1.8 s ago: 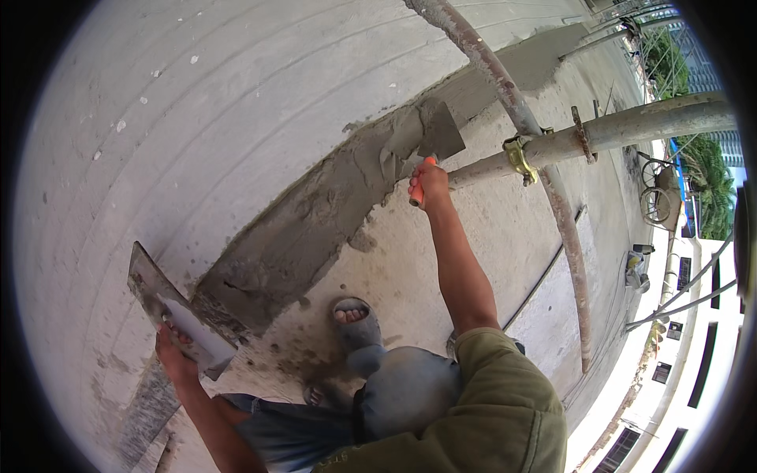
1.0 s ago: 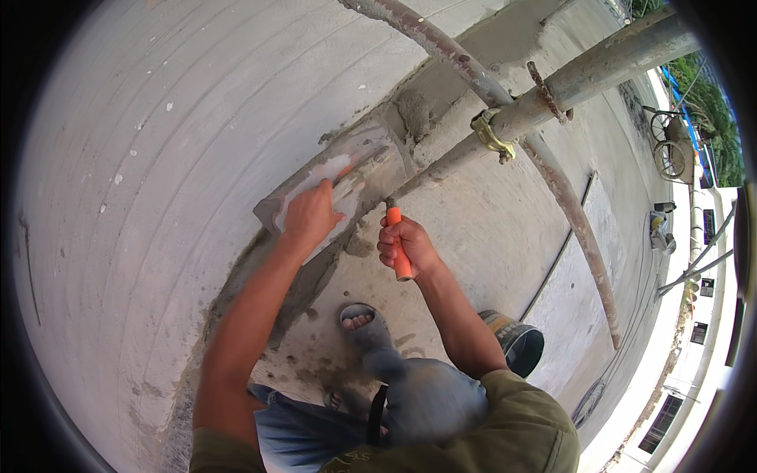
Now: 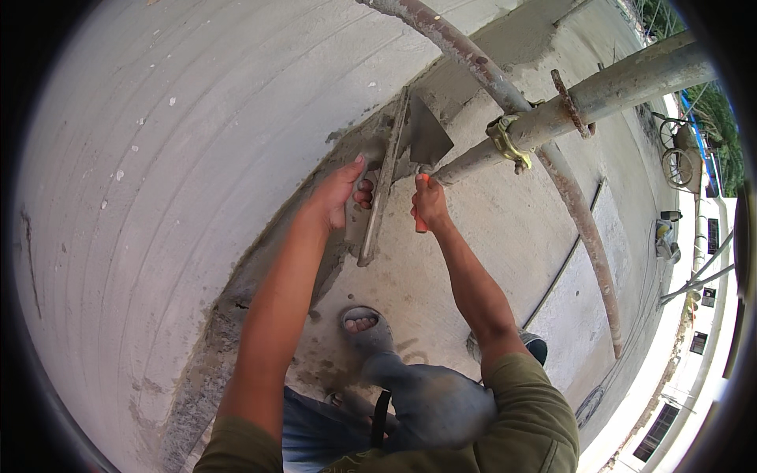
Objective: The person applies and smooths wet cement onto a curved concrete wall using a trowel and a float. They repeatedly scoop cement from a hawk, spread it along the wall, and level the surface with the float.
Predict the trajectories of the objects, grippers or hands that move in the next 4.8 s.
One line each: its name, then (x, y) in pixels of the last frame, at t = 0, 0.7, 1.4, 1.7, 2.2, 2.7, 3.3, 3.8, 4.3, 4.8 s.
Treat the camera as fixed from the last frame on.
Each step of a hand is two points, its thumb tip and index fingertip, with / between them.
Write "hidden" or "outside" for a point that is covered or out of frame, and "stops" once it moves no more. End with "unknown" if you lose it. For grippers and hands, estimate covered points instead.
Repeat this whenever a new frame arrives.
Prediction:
pointed trowel with orange handle: (428, 150) (293, 297) (270, 341) (282, 306) (441, 121) (402, 149) (405, 432) outside (662, 457) (685, 408)
rectangular plastering float: (378, 177) (168, 322) (161, 363) (163, 344) (169, 316) (200, 328) (297, 379) outside hidden (686, 392)
left hand: (363, 155)/(371, 171) (151, 331)/(159, 322) (150, 377)/(153, 363) (151, 359)/(154, 343) (158, 332)/(164, 320) (190, 338)/(197, 337) (315, 437)/(273, 406) outside unknown
right hand: (419, 176)/(418, 189) (326, 306)/(330, 293) (311, 361)/(314, 358) (333, 340)/(333, 336) (424, 154)/(430, 154) (376, 194)/(378, 195) outside outside unknown

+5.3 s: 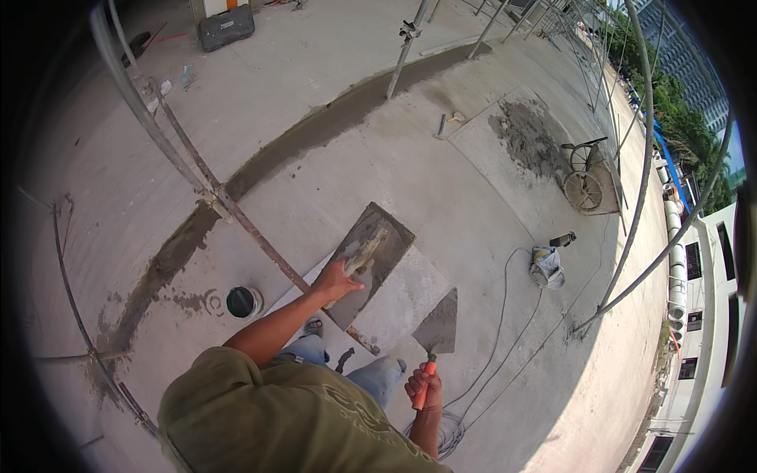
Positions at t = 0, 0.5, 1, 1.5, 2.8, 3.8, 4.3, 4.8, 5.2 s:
pointed trowel with orange handle: (436, 338) (456, 230) (378, 160) (283, 143) (299, 124) (263, 134) stops
rectangular plastering float: (361, 263) (387, 211) (343, 160) (261, 161) (310, 125) (344, 116) stops
left hand: (362, 286)/(357, 266) (400, 230)/(382, 216) (356, 175)/(340, 168) (271, 166)/(259, 168) (311, 122)/(312, 126) (272, 138)/(269, 138) stops
right hand: (426, 374)/(424, 368) (464, 263)/(461, 260) (394, 183)/(389, 181) (297, 150)/(296, 151) (313, 128)/(314, 127) (347, 112)/(353, 113) (347, 112)/(353, 114) (343, 116)/(348, 117) (342, 118)/(346, 117)

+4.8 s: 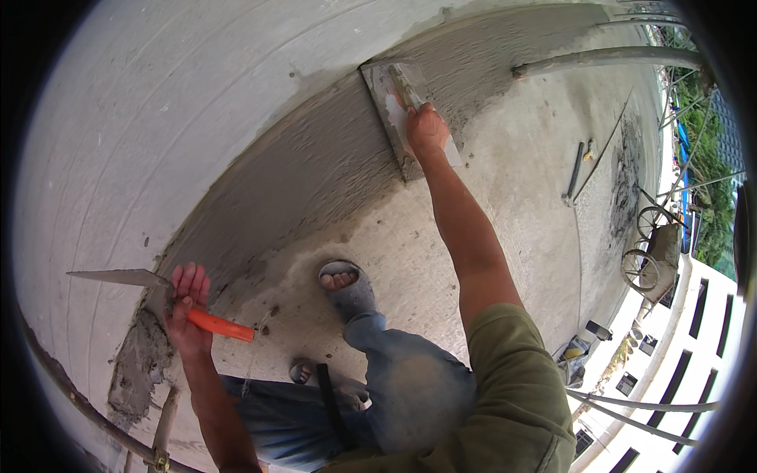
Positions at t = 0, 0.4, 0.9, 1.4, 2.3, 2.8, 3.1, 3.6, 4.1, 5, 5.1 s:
pointed trowel with orange handle: (151, 280) (151, 284) (151, 289) (151, 289) (156, 282) (165, 286) (175, 258) (172, 236) (331, 93) (434, 144) (416, 154)
rectangular plastering float: (407, 117) (406, 126) (382, 124) (381, 123) (393, 135) (345, 180) (247, 249) (238, 257) (207, 260) (215, 257) (216, 256)
right hand: (411, 110)/(424, 114) (410, 123)/(423, 123) (385, 116)/(398, 94) (382, 119)/(394, 96) (389, 120)/(402, 100) (340, 190)/(352, 160) (260, 322)/(247, 282) (254, 326)/(232, 301) (349, 249)/(352, 216) (431, 207)/(441, 203) (418, 224)/(427, 219)

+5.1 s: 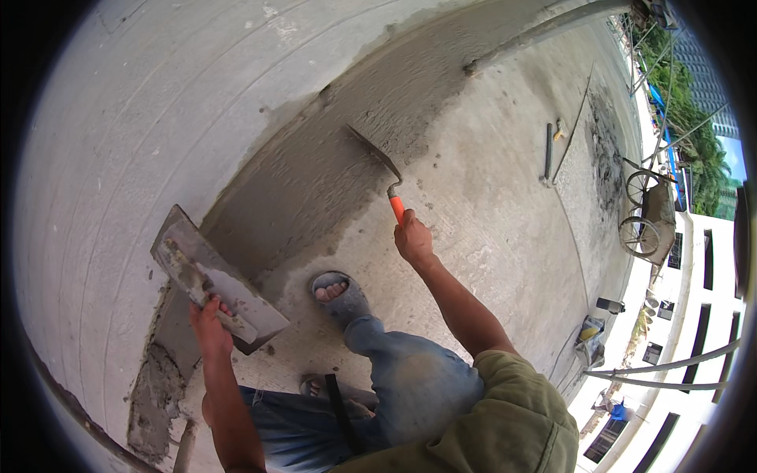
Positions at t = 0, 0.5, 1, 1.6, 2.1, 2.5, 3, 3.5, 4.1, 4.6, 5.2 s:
pointed trowel with orange handle: (386, 163) (374, 142) (397, 114) (389, 120) (352, 149) (377, 115) (358, 131) (361, 126) (347, 143) (375, 115) (351, 139)
rectangular plastering float: (215, 279) (199, 288) (200, 292) (201, 293) (201, 294) (201, 296) stops
left hand: (215, 298)/(207, 291) (197, 303)/(193, 298) (199, 308)/(193, 302) (200, 308)/(195, 303) (200, 309)/(194, 305) (200, 311)/(194, 306) (201, 315)/(195, 307) stops
right hand: (398, 228)/(407, 222) (391, 211)/(401, 206) (407, 165)/(416, 162) (402, 173)/(410, 169) (378, 204)/(385, 198) (392, 170)/(401, 165) (384, 185)/(393, 179) (382, 181)/(391, 176) (370, 203)/(380, 198) (389, 167)/(397, 165) (372, 196)/(378, 191)

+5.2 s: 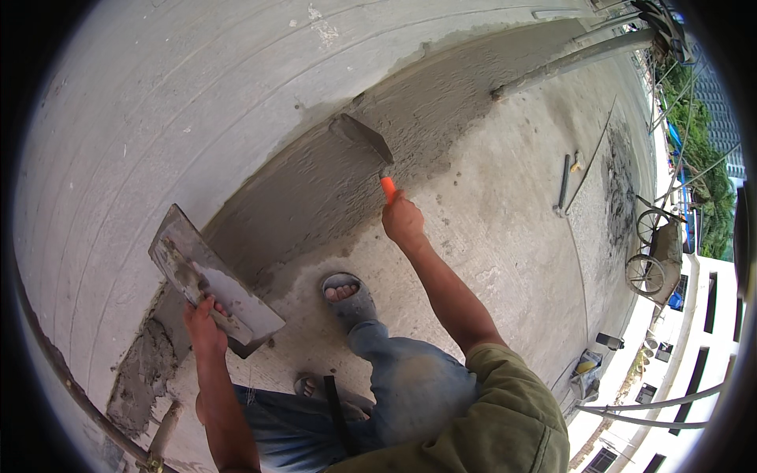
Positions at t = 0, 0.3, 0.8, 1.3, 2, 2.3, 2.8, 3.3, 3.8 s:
pointed trowel with orange handle: (378, 148) (360, 164) (317, 192) (383, 145) (385, 145) (386, 144) (383, 143) (389, 143) (396, 130)
rectangular plastering float: (212, 281) (211, 283) (219, 293) (224, 292) stops
right hand: (392, 205)/(399, 201) (373, 225)/(384, 220) (342, 262)/(352, 257) (392, 187)/(389, 193) (391, 180)/(388, 187) (397, 182)/(392, 189) (396, 176)/(389, 185) (405, 181)/(396, 192) (409, 160)/(402, 168)

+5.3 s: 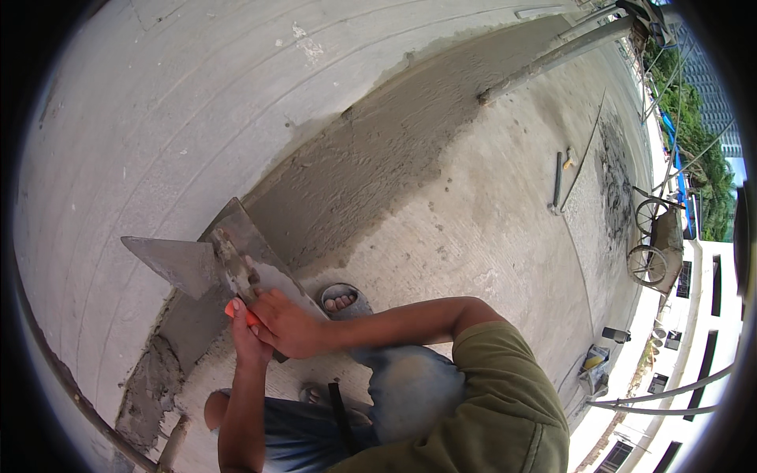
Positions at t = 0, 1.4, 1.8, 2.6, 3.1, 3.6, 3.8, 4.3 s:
pointed trowel with orange handle: (195, 272) (161, 291) (162, 295) (171, 278) (170, 282) (172, 280) (173, 278) hidden
rectangular plastering float: (258, 274) (416, 134) (408, 135) (390, 155) (401, 146) (391, 155) (397, 147) (335, 205)
left hand: (233, 301)/(252, 287) (208, 326)/(198, 298) (208, 329)/(197, 303) (216, 316)/(208, 287) (214, 316)/(206, 290) unknown
right hand: (257, 326)/(249, 308) (422, 130)/(432, 127) (415, 129)/(424, 127) (395, 151)/(406, 150) (405, 139)/(417, 140) (393, 152)/(404, 153) (398, 144)/(410, 146) (333, 214)/(340, 206)

